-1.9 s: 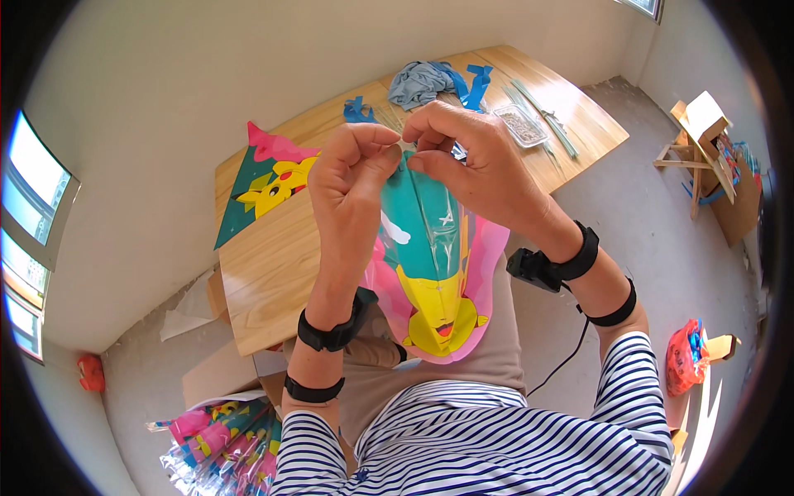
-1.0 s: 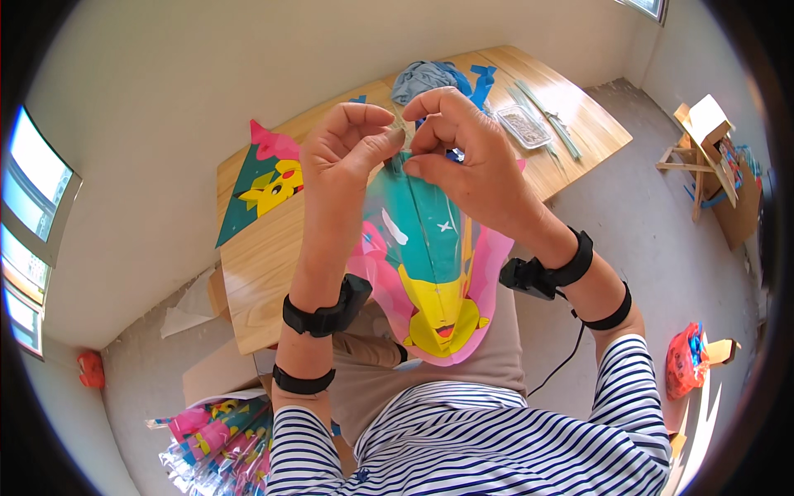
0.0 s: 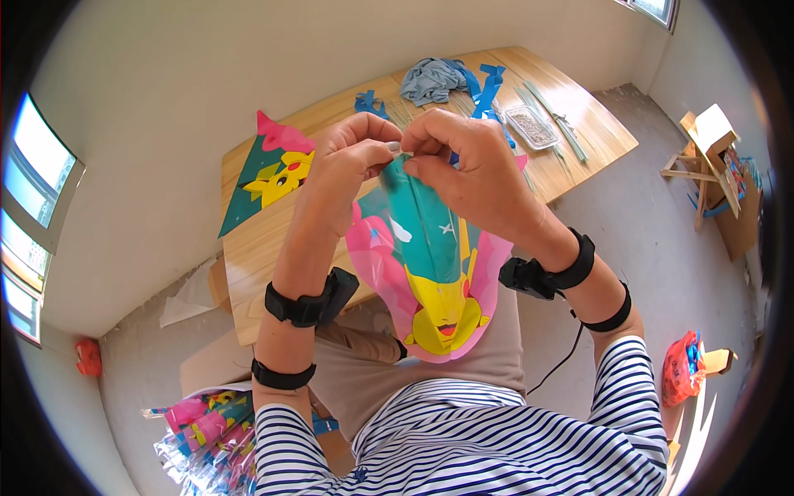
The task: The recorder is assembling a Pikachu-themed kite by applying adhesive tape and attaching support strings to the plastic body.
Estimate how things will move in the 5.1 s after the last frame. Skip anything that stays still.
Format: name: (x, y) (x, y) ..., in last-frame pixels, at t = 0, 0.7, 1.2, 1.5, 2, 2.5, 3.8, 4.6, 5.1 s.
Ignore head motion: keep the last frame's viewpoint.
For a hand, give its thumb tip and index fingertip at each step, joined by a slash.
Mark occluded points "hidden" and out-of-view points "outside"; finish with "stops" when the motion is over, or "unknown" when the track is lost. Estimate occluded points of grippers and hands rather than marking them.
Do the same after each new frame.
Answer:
Pikachu kite sheet with centre spine: (432, 257) (434, 257) (435, 257) (436, 256) (413, 246) (423, 251) (302, 251) stops
left hand: (387, 140)/(395, 138) (395, 152)/(394, 157) (401, 155)/(401, 161) (395, 158)/(396, 167) (327, 152)/(327, 149) (407, 253)/(393, 233) (232, 217)/(235, 211) (282, 263)/(275, 261) (244, 247)/(241, 248)
right hand: (418, 157)/(415, 147) (414, 163)/(417, 160) (416, 153)/(421, 159) (411, 155)/(419, 160) (462, 192)/(472, 186) (387, 187)/(398, 191) (378, 289)/(377, 269) (386, 291)/(382, 267) (396, 287)/(395, 263)

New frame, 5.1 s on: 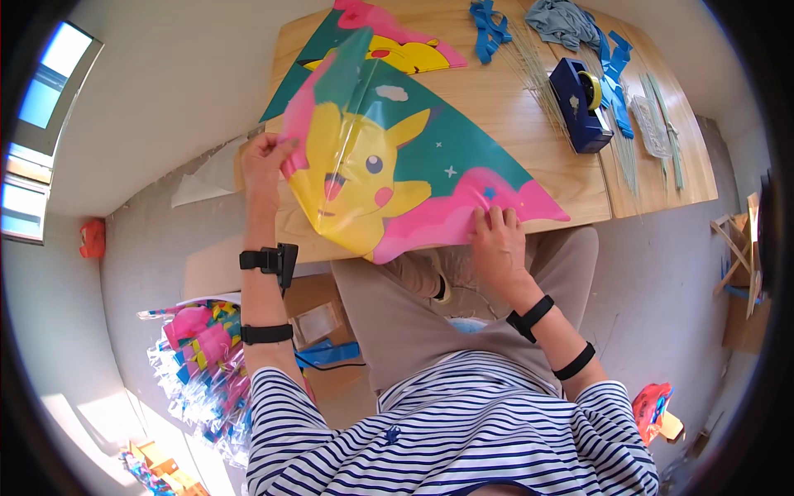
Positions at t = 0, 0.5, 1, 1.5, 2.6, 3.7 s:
left hand: (297, 143)/(291, 144) (283, 167)/(285, 160) (295, 209)/(280, 191) (390, 209)/(365, 170) (385, 226)/(375, 184) (419, 259)/(425, 220)
right hand: (474, 237)/(482, 211) (491, 231)/(505, 211) (490, 230)/(504, 205) (480, 236)/(489, 205) (502, 186)/(511, 177) (549, 122)/(550, 119)

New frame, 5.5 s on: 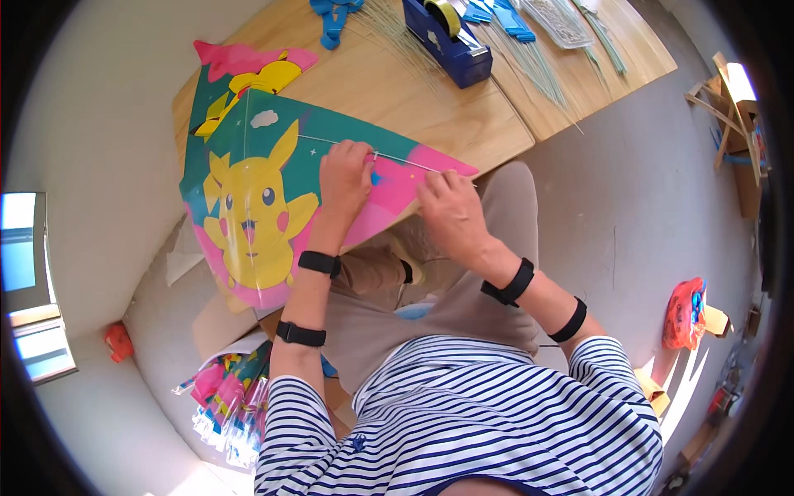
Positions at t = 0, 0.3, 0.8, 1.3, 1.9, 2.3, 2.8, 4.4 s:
thin pale kite rod: (386, 156) (389, 154) (379, 141) (380, 142) (379, 142) (378, 143) (377, 143) (375, 138)
left hand: (369, 164)/(369, 155) (375, 150)/(379, 147) (359, 135)/(362, 134) (353, 139)/(362, 134) (353, 141)/(362, 135) (353, 141)/(362, 135) (353, 141)/(362, 136) (352, 134)/(348, 128)
right hand: (429, 205)/(431, 188) (418, 232)/(411, 202) (421, 231)/(412, 204) (461, 185)/(461, 170) (462, 164)/(462, 162) stops

